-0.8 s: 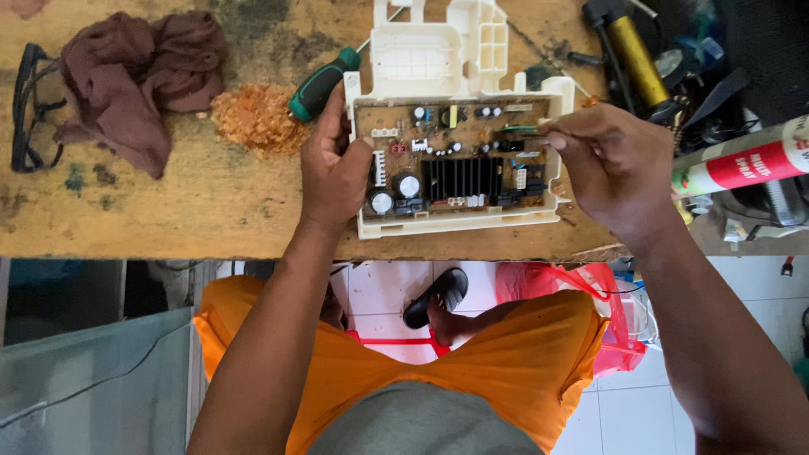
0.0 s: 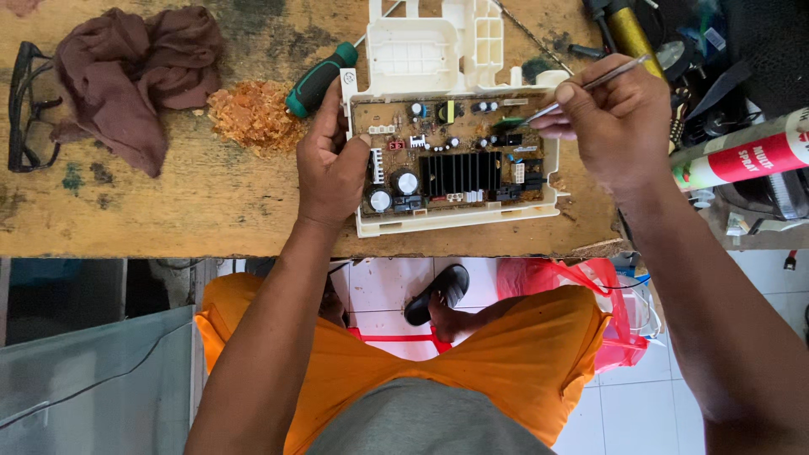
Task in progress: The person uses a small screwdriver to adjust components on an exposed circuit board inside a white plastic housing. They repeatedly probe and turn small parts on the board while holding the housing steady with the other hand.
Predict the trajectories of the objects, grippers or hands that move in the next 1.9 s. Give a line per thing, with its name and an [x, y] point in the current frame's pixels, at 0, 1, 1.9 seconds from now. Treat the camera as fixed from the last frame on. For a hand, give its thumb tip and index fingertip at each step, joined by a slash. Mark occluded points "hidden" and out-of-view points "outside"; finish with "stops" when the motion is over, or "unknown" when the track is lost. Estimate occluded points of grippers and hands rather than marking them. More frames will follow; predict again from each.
thin metal screwdriver-like tool: [582, 90] [569, 133] [572, 87]
right hand: [560, 87]/[568, 93] [547, 134]/[545, 134] [555, 94]/[545, 102]

